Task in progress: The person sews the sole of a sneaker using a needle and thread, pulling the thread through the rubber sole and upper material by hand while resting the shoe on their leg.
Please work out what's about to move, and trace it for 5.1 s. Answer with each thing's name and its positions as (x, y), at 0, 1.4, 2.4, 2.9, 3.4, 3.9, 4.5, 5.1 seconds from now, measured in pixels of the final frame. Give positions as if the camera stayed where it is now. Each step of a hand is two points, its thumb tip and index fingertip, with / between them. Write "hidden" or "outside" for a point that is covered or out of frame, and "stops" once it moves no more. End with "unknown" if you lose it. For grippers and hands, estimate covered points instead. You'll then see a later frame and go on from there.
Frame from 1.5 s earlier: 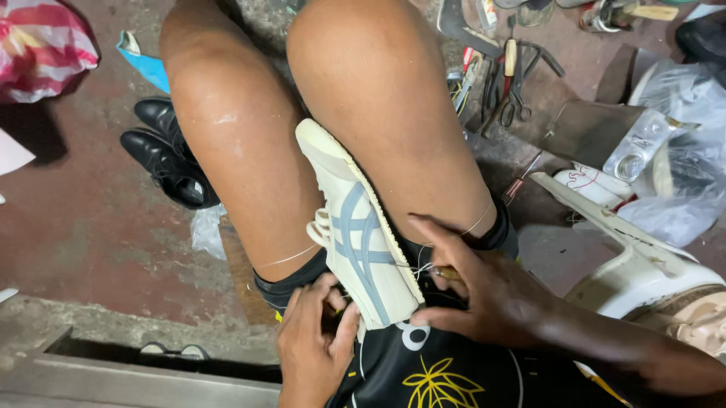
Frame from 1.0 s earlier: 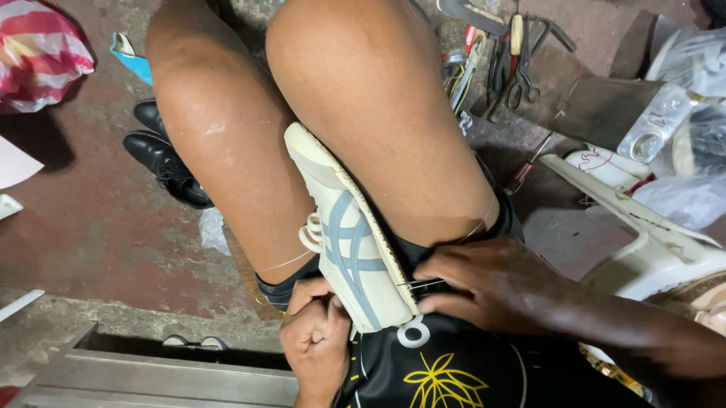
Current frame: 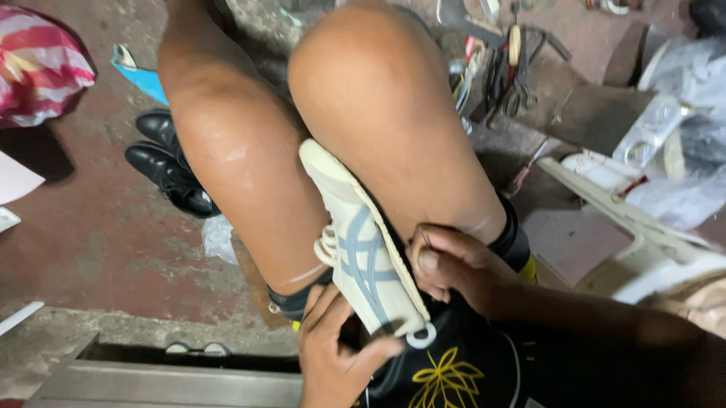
cream sneaker with blue-grey stripes: (363, 243) (349, 228) (364, 244) (357, 241) (372, 244) (360, 241) (357, 240) (362, 247)
wooden-handled stitching awl: (427, 245) (412, 278) hidden hidden hidden hidden hidden (445, 267)
white sewing thread: (476, 223) (450, 226) (450, 226) (289, 284) (286, 290) (285, 283) (290, 279) (439, 244)
left hand: (398, 340)/(371, 304) (359, 317)/(366, 290) (390, 312)/(380, 287) (350, 316)/(352, 303) (362, 324)/(342, 312) (356, 310)/(372, 306) (376, 300)/(383, 304) (374, 306)/(382, 305)
right hand: (422, 258)/(427, 279) (448, 290)/(417, 270) (449, 298)/(418, 283) (427, 287)/(428, 282) (441, 282)/(435, 275) (437, 288)/(422, 281) (450, 294)/(418, 283) (449, 283)/(481, 253)

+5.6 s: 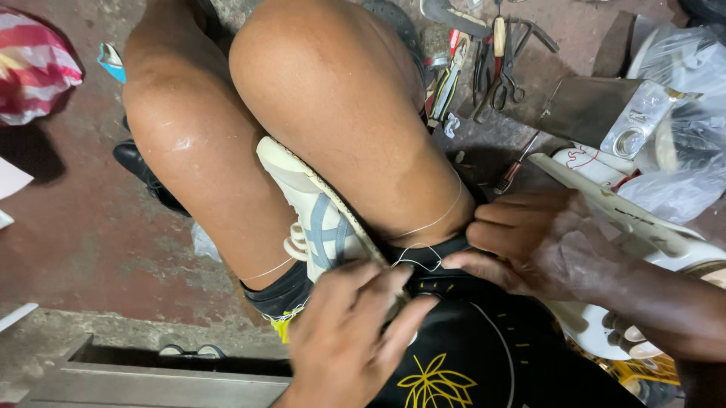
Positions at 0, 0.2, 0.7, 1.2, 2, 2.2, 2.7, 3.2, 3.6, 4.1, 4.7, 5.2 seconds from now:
cream sneaker with blue-grey stripes: (326, 227) (324, 225) (339, 236) (332, 247) (331, 231) (325, 233) (343, 254) (344, 242) (343, 247) stops
wooden-handled stitching awl: (457, 253) (445, 261) (414, 283) (439, 290) (448, 280) (450, 277) (456, 270) (419, 274) (425, 274) (416, 278) (412, 290) (436, 243)
white sewing thread: (420, 256) (431, 230) (333, 284) (292, 295) (461, 192) (396, 217) (415, 280) (404, 260) (406, 259) (413, 259) (402, 290) (399, 290)
left hand: (419, 306)/(395, 281) (411, 268)/(408, 264) (293, 295)/(292, 250) (261, 311)/(248, 275) (428, 337)/(348, 240) (429, 325)/(346, 228) (302, 314)/(291, 290) (284, 315)/(274, 347) (345, 314)/(323, 332) (301, 350)/(272, 341) (340, 311)/(325, 333) (350, 321)/(336, 324)
right hand: (458, 264)/(491, 246) (444, 273)/(475, 249) (414, 288)/(416, 278) (420, 314)/(418, 308) (550, 129)/(560, 125) (533, 172)/(526, 149) (459, 278)/(430, 239) (393, 322)/(384, 239) (403, 316)/(398, 242) (401, 329)/(388, 233) (416, 310)/(415, 286) (418, 266)/(429, 280)

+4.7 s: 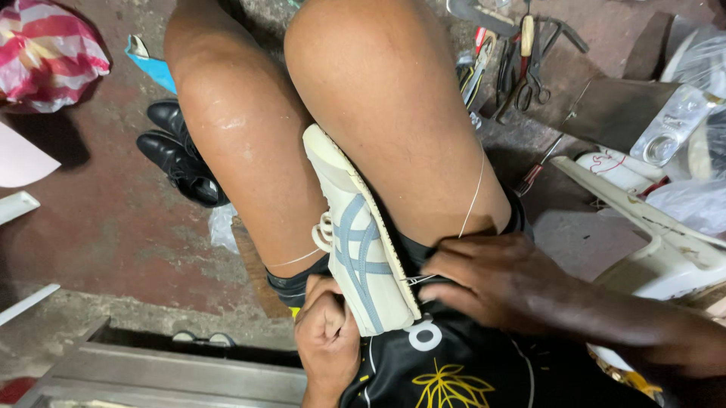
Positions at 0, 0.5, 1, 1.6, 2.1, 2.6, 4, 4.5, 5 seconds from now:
cream sneaker with blue-grey stripes: (356, 232) (360, 231) (361, 235) (341, 224) (329, 224) (333, 220) (365, 226) (360, 231) (371, 227)
wooden-handled stitching awl: (429, 278) (461, 230) (454, 231) (427, 249) (375, 297) (395, 269) hidden hidden hidden
white sewing thread: (420, 278) (420, 276) (418, 277) (404, 243) (439, 225) (439, 225) (439, 225) (285, 308) (305, 335)
left hand: (357, 296)/(342, 317) (368, 306)/(354, 308) (365, 310)/(342, 322) (335, 291)/(336, 248) (330, 305)/(331, 243) (354, 302)/(354, 273) (369, 302)/(376, 268) (227, 309)/(245, 317) (297, 335)/(301, 333)
right hand: (433, 297)/(432, 274) (441, 252)/(451, 266) (430, 242)/(452, 261) (451, 260)/(424, 249) (417, 307)/(384, 292) (434, 283)/(403, 263) (423, 282)/(417, 268) (427, 276)/(420, 271) (433, 274)/(422, 268)

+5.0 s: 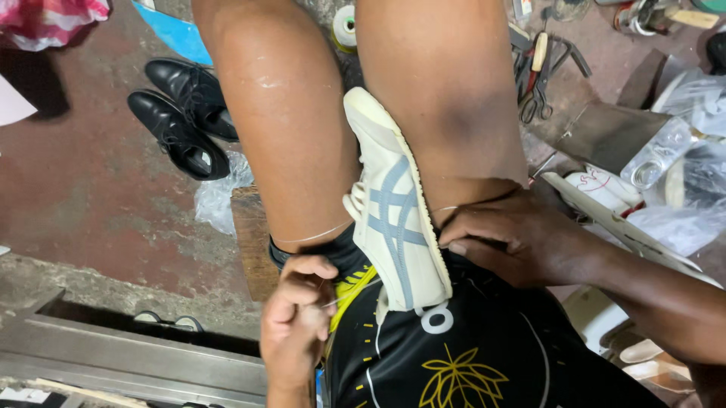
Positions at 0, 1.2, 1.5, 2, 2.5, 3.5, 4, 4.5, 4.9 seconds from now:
cream sneaker with blue-grey stripes: (395, 204) (378, 209) (378, 216) (383, 206) (397, 197) (390, 201) (388, 184) (384, 188) (378, 207)
wooden-handled stitching awl: hidden hidden hidden hidden (491, 262) (505, 275) (496, 265) (488, 256) (481, 248)
white sewing thread: (349, 291) (485, 199) (474, 202) (466, 233) (463, 231) (493, 269) (471, 217) (472, 218) (451, 248)
left hand: (314, 304)/(316, 304) (384, 270)/(398, 269) (386, 270)/(399, 262) (372, 269)/(351, 253) (411, 248)/(404, 232) (363, 243)/(360, 206) (469, 301)/(414, 195) (472, 296)/(430, 186) (350, 278)/(339, 258)
right hand: (455, 255)/(444, 249) (456, 265)/(443, 247) (437, 274)/(471, 246) (501, 248)/(547, 237) (462, 268)/(452, 241) (496, 288)/(489, 281) (519, 204)/(511, 189) (499, 261)/(477, 233) (462, 286)/(455, 215)

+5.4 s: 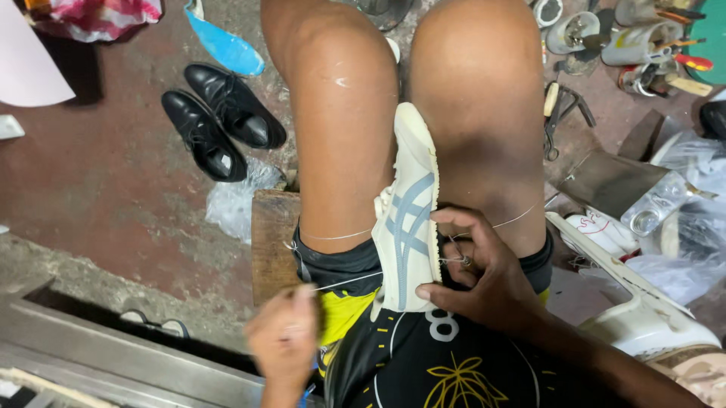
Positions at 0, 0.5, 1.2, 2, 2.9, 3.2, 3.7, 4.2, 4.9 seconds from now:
cream sneaker with blue-grey stripes: (411, 211) (433, 223) (441, 219) (433, 210) (400, 212) (391, 215) (400, 227) (409, 208) (382, 209)
wooden-handled stitching awl: (463, 261) (498, 246) (505, 238) (499, 235) (459, 262) (476, 271) (472, 239) (456, 253) (433, 274)
white sewing thread: (349, 280) (358, 275) (385, 226) (347, 257) (505, 209) (453, 268) (442, 265) (512, 205) (530, 218)
left hand: (305, 299)/(299, 324) (309, 266)/(290, 258) (395, 232)/(385, 204) (400, 293)/(404, 271) (387, 276)/(394, 273) (383, 280)/(391, 262) (398, 279)/(405, 267) (422, 290)/(406, 244) (375, 282)/(381, 235)
right hand: (423, 295)/(432, 220) (496, 284)/(481, 206) (497, 271)/(484, 201) (487, 273)/(480, 196) (445, 304)/(452, 215) (479, 281)/(480, 275) (456, 248)/(472, 265) (468, 238)/(462, 258) (470, 292)/(446, 266)

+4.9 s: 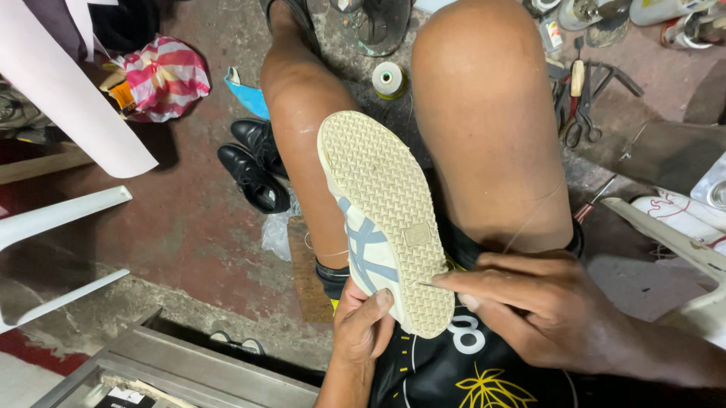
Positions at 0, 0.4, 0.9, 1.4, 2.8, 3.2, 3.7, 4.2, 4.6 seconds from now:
cream sneaker with blue-grey stripes: (383, 224) (380, 224) (391, 225) (392, 226) (418, 221) (407, 220) (394, 240) (392, 232) (398, 240)
wooden-handled stitching awl: (433, 283) (424, 282) (449, 259) (447, 256) hidden (494, 253) (478, 259) (462, 265) (450, 269)
white sewing thread: (524, 224) (524, 224) (524, 224) (524, 224) (319, 266) (324, 259) (441, 244) (443, 238) (446, 239)
left hand: (382, 295)/(389, 248) (386, 302)/(391, 262) (378, 315)/(399, 281) (411, 278)/(404, 256) (381, 325)/(361, 285) (349, 310)/(365, 316) (400, 293)/(411, 293) (406, 288)/(410, 281) (409, 295)/(419, 291)
right hand: (473, 299)/(444, 275) (465, 298)/(434, 276) (479, 270)/(446, 252) (481, 270)/(451, 248) (474, 253)/(472, 251) (472, 259)/(457, 254) (468, 287)/(444, 268) (470, 287)/(445, 264) (465, 288)/(467, 274)

